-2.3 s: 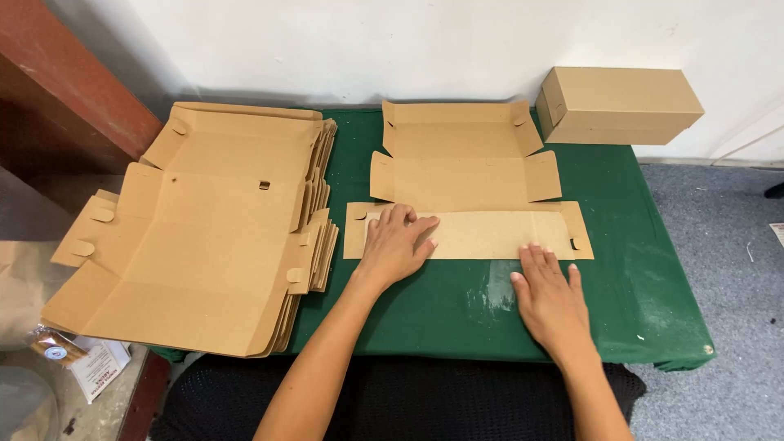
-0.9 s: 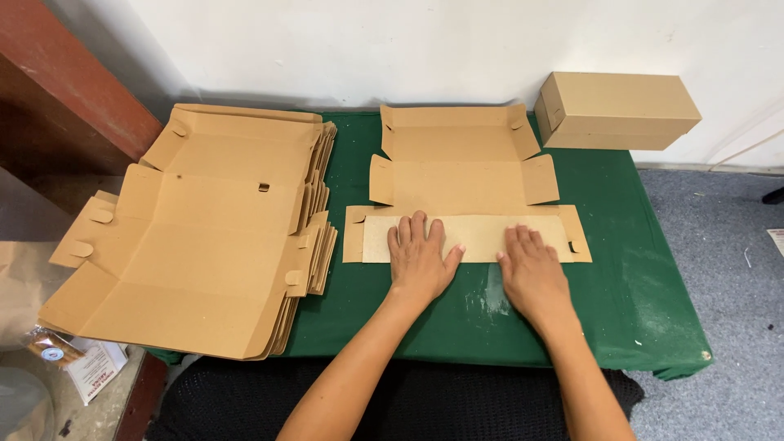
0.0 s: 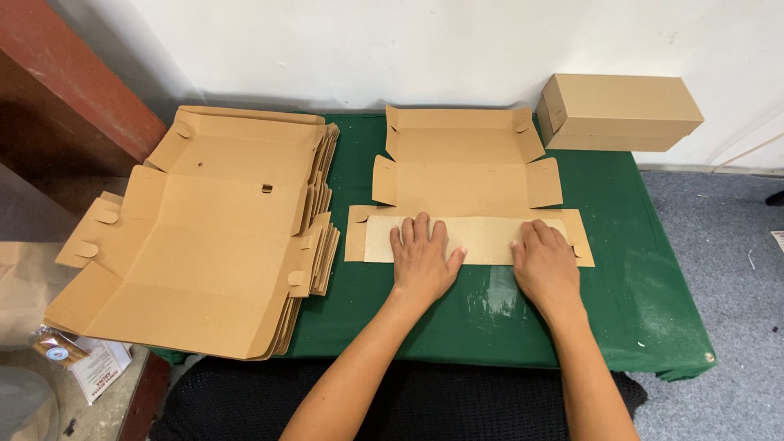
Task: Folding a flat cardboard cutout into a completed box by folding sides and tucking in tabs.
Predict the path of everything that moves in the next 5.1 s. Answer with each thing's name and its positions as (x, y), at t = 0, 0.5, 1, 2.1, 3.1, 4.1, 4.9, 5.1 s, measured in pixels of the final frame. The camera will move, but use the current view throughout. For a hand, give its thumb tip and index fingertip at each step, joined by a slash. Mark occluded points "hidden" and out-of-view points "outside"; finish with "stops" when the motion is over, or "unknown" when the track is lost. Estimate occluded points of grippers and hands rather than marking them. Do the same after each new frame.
flat brown cardboard box cutout: (468, 192) (467, 193) (467, 194) (467, 193) (485, 207) (478, 200) (471, 201) (471, 202)
left hand: (461, 252)/(439, 231) (453, 254)/(439, 228) (396, 250)/(397, 225) (443, 266)/(437, 237) (448, 229)/(437, 243) (420, 190)/(405, 186) (465, 234)/(465, 208) (466, 236)/(465, 209)
right hand: (514, 243)/(524, 227) (470, 248)/(469, 226) (461, 249)/(468, 228) (460, 249)/(466, 227) (505, 259)/(495, 259) (473, 210)/(494, 196) (479, 214)/(487, 201) (510, 207)/(518, 197)

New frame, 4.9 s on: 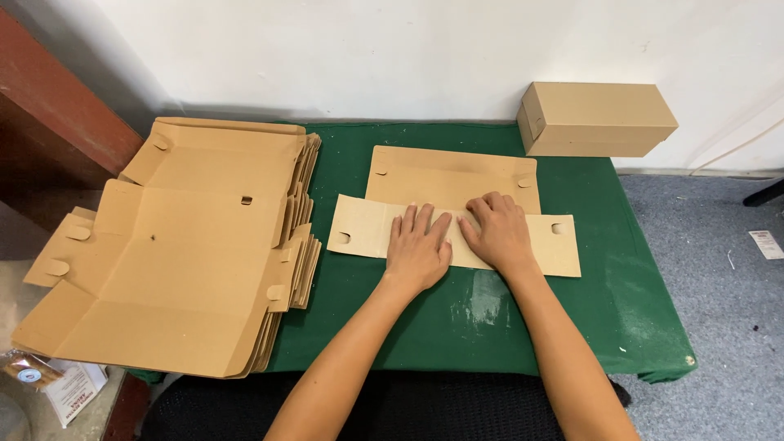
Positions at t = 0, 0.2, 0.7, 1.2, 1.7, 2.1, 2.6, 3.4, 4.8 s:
left hand: (447, 243)/(447, 217) (448, 245)/(447, 218) (451, 248)/(449, 218) (452, 246)/(446, 218) (468, 249)/(462, 223) (468, 251)/(464, 223) (468, 250)/(464, 223) (469, 251)/(464, 224) (376, 259)/(384, 248)
right hand: (462, 222)/(470, 209) (492, 215)/(500, 204) (457, 228)/(454, 218) (491, 227)/(497, 215) (500, 245)/(505, 230) (505, 275)/(511, 255) (498, 237)/(511, 217) (502, 255)/(510, 236) (470, 233)/(475, 213)

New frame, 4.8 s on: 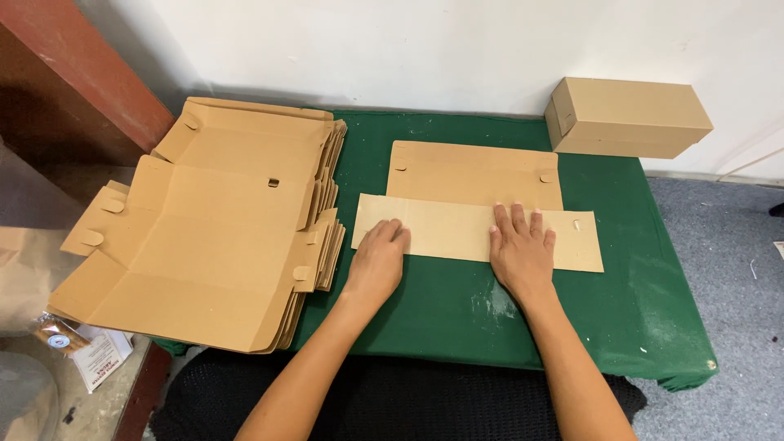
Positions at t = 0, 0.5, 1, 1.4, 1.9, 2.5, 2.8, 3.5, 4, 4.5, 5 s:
left hand: (396, 247)/(405, 237) (403, 227)/(406, 223) (429, 217)/(434, 213) (437, 229)/(441, 209) (435, 228)/(441, 213) (434, 223)/(445, 210) (435, 225)/(446, 211) (425, 211)/(449, 207) (427, 217)/(443, 210) stops
right hand: (493, 226)/(499, 207) (494, 227)/(498, 207) (489, 229)/(479, 209) (466, 226)/(460, 208) (530, 228)/(530, 212) (453, 228)/(457, 210) (494, 227)/(505, 211) (444, 227)/(449, 208) (418, 253)/(431, 222) (536, 267)/(536, 243) (453, 259)/(463, 228)

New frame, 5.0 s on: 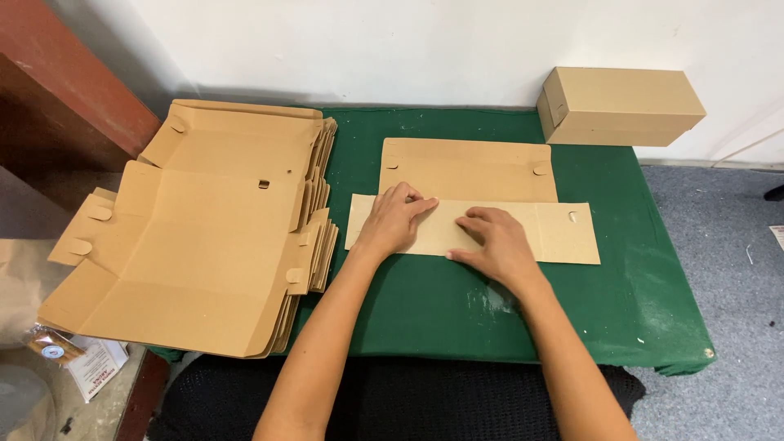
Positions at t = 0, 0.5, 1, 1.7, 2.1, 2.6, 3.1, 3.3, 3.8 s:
left hand: (416, 213)/(437, 207) (423, 214)/(436, 205) (433, 224)/(437, 205) (448, 228)/(438, 207) (462, 230)/(442, 203) (461, 231)/(442, 207) (459, 232)/(444, 204) (436, 222)/(442, 208) (392, 236)/(400, 228)
right hand: (449, 254)/(458, 222) (434, 251)/(463, 210) (498, 229)/(521, 207) (471, 227)/(477, 206) (516, 222)/(521, 208) (523, 260)/(530, 241) (467, 224)/(467, 202) (464, 221)/(455, 204) (465, 221)/(457, 202)

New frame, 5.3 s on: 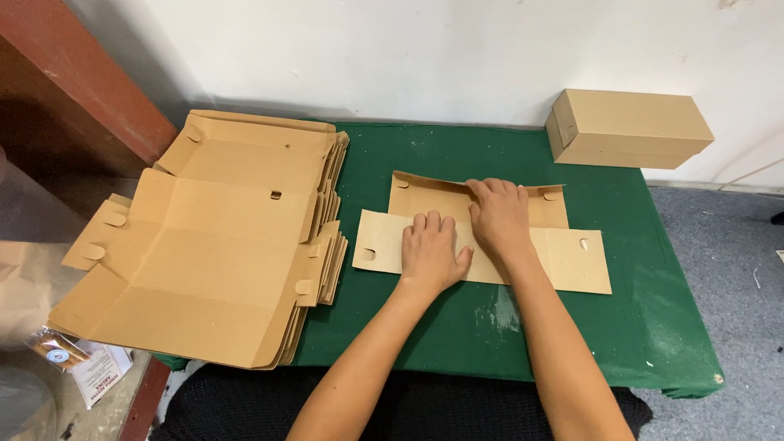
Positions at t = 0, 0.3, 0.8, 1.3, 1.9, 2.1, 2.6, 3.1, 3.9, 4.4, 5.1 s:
left hand: (468, 254)/(448, 233) (460, 232)/(448, 205) (455, 217)/(444, 192) (455, 218)/(446, 192) (455, 217)/(443, 192) (455, 217)/(444, 192) (454, 218)/(445, 193) (455, 218)/(444, 193) (456, 217)/(445, 193) (455, 217)/(440, 189) (467, 231)/(457, 222)
right hand: (474, 203)/(468, 184) (473, 210)/(465, 199) (506, 202)/(508, 190) (503, 205)/(508, 191) (492, 203)/(493, 189) (526, 203)/(527, 193) (492, 200)/(501, 188) (464, 204)/(460, 189) (495, 200)/(497, 187) (488, 204)/(489, 188) (509, 188)/(505, 187)

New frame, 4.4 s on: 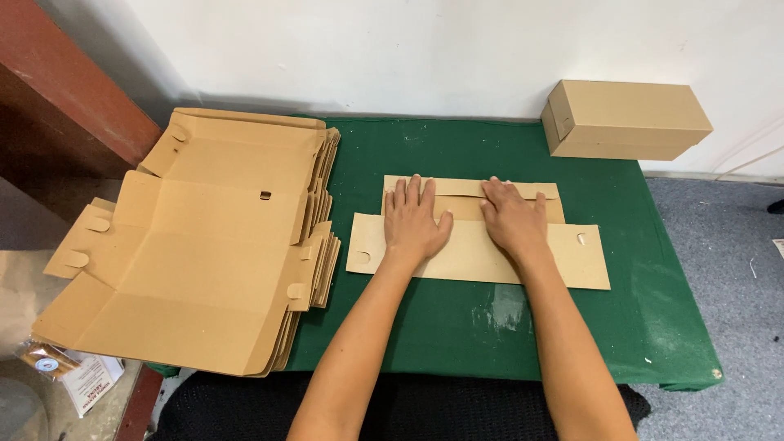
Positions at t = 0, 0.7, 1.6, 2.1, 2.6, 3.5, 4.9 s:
flat brown cardboard box cutout: (475, 233) (477, 233) (480, 219) (479, 239) (481, 280) (471, 236) (474, 230)
left hand: (449, 215)/(432, 185) (460, 229)/(451, 220) (466, 295)/(465, 279) (472, 302)/(479, 290) (492, 392)/(474, 367) (406, 182)/(411, 138) (428, 325)/(434, 286)
right hand: (482, 201)/(482, 184) (504, 183)/(500, 182) (549, 140)/(537, 133) (541, 187)/(535, 167) (533, 234)/(526, 212) (473, 283)/(485, 253) (457, 305)/(448, 285)

